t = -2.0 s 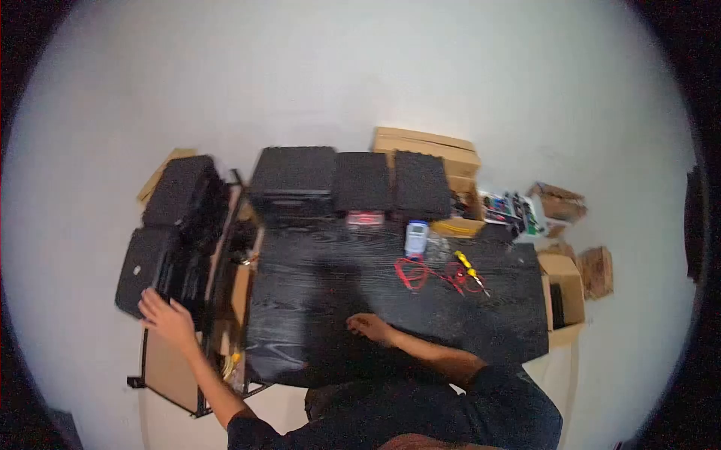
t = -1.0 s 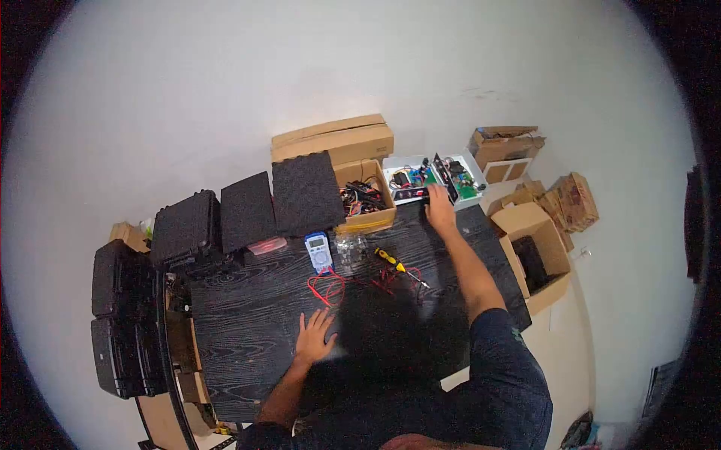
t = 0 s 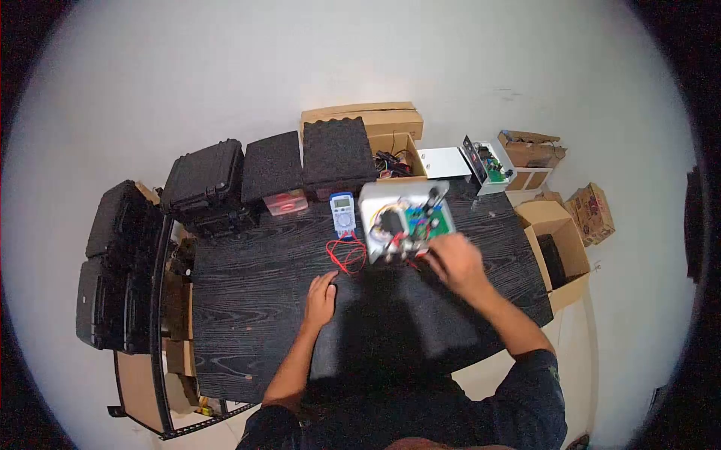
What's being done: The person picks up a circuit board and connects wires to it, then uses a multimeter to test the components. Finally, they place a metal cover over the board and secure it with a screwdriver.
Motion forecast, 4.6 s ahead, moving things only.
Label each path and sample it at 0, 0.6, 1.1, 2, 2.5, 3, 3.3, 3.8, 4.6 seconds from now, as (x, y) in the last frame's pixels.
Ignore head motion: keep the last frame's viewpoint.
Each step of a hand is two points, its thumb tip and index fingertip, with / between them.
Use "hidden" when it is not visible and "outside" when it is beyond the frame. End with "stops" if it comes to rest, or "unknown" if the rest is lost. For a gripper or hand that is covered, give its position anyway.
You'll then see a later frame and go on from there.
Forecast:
open metal chassis with green circuit board: (406, 222) (371, 303) (369, 305) stops
left hand: (333, 286)/(335, 272) (333, 289)/(330, 290) (333, 291)/(336, 284) (333, 289)/(335, 285) (348, 276)/(347, 275) (346, 274)/(341, 263) (346, 276)/(344, 271) stops
right hand: (430, 258)/(431, 244) (393, 336)/(383, 324) (381, 336)/(378, 326) (389, 224)/(380, 224) (382, 225)/(380, 224) (352, 252)/(353, 251) (346, 276)/(347, 272) (380, 217)/(379, 211) (388, 220)/(382, 220)

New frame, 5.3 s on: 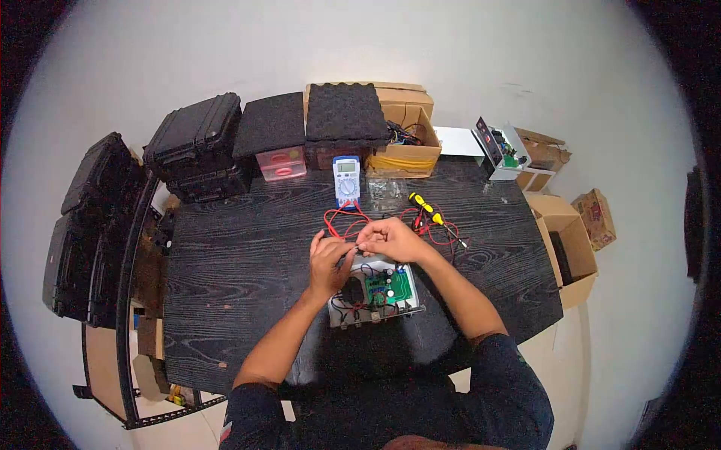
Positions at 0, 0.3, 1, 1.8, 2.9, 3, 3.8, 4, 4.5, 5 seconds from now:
open metal chassis with green circuit board: (373, 291) (373, 291) (373, 291) (370, 289) (362, 297) (362, 297) (363, 259) (363, 246) (349, 252) (345, 255)
left hand: (353, 252)/(353, 246) (355, 253)/(356, 248) (353, 268)/(355, 261) (353, 294)/(351, 276) (329, 347)/(336, 332) (334, 343)/(339, 334) (364, 307)/(363, 287) (366, 300)/(362, 278) (361, 300)/(354, 284) (349, 277)/(356, 260)
right hand: (362, 248)/(359, 244) (361, 247)/(359, 245) (366, 252)/(363, 250) (367, 294)/(360, 276) (394, 284)/(381, 253) (386, 281)/(371, 249) (404, 256)/(412, 227) (378, 305)/(390, 265) (362, 302)/(368, 269) (366, 298)/(368, 268)

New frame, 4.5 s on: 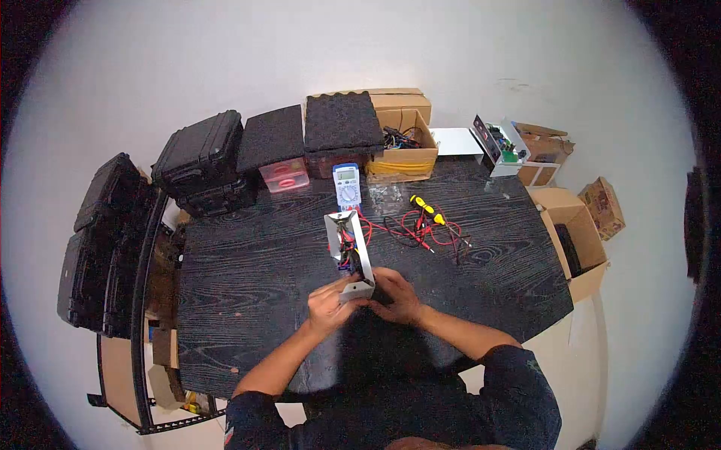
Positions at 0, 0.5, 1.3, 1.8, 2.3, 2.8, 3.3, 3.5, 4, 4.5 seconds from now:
left hand: (364, 301)/(356, 286) (347, 278)/(355, 262) (344, 277)/(358, 268) stops
right hand: (366, 303)/(368, 271) (368, 300)/(367, 269) (382, 183)/(383, 183) (400, 205)/(401, 198) (403, 203)/(405, 200) (389, 190)/(392, 189) (382, 202)/(383, 197) (364, 258)/(367, 252) (367, 277)/(371, 265) (368, 278)/(373, 265)

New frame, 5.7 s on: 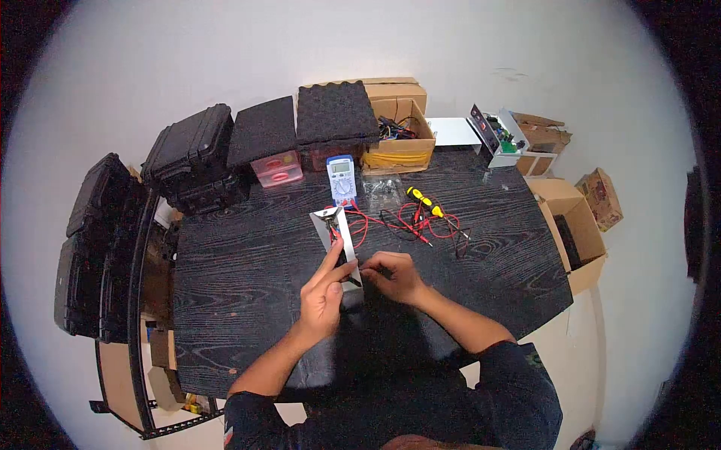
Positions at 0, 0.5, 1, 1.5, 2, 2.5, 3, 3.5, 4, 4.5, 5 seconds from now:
open metal chassis with green circuit board: (338, 253) (339, 254) (340, 254) (351, 249) (367, 248) (360, 286) (353, 284) stops
left hand: (337, 280)/(349, 263) (337, 280)/(352, 262) (339, 281)/(353, 262) (366, 292)/(362, 251) (370, 295)/(329, 217) (365, 325)/(369, 248) (364, 322)/(371, 252) (361, 260)/(356, 238) (373, 272)/(372, 269) stops
right hand: (364, 273)/(366, 267) (369, 283)/(367, 272) (367, 281)/(365, 271) (374, 267)/(376, 266) (388, 268)/(378, 268) (396, 189)/(398, 187) (378, 183)/(381, 180) (361, 240)/(354, 237) (374, 187)/(373, 185) (376, 197)/(374, 194) (379, 194)/(377, 194)

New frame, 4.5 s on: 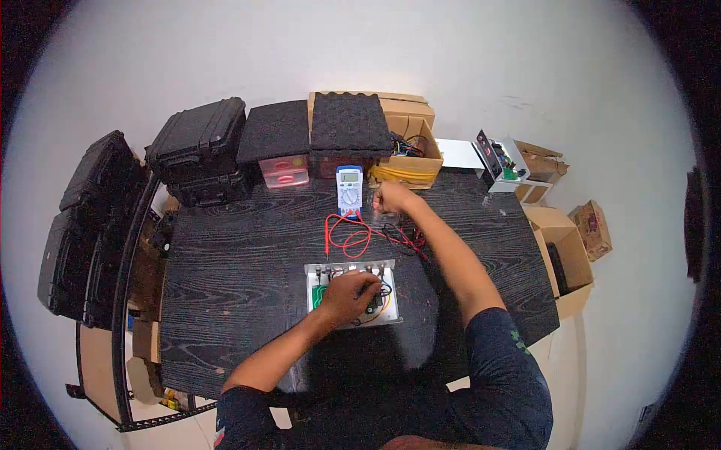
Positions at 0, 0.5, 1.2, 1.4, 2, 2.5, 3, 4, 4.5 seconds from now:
left hand: (378, 287)/(376, 282) (378, 286)/(376, 283) (371, 276)/(367, 273) (372, 281)/(371, 277) (374, 291)/(372, 283) (364, 281)/(363, 275) (365, 287)/(363, 282) (372, 310)/(366, 284) (376, 324)/(367, 285)
right hand: (379, 210)/(378, 207) (382, 207)/(380, 208) (380, 266)/(377, 265) (382, 272)/(378, 270) (382, 278)/(377, 277) (385, 273)/(380, 270) (385, 281)/(381, 275) (381, 308)/(376, 283) (383, 308)/(379, 284)

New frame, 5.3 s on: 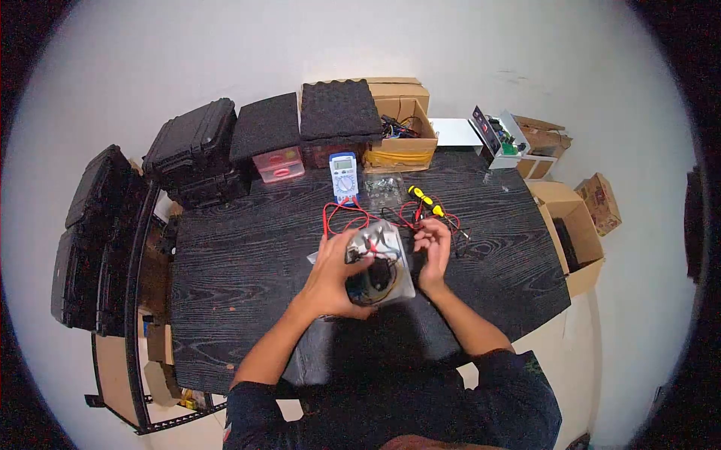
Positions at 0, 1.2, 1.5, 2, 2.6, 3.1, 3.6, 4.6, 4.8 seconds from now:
open metal chassis with green circuit board: (365, 268) (351, 259) stops
left hand: (366, 313)/(373, 259) (343, 308)/(347, 241) (347, 300)/(353, 244) (345, 302)/(363, 247) (349, 303)/(366, 248) unknown
right hand: (432, 241)/(426, 225) (362, 307)/(367, 254) (364, 307)/(368, 255) (372, 301)/(370, 254) (382, 178)/(381, 176) (381, 179)/(383, 176) (376, 200)/(376, 196) (368, 251)/(368, 248) (368, 248)/(369, 246)

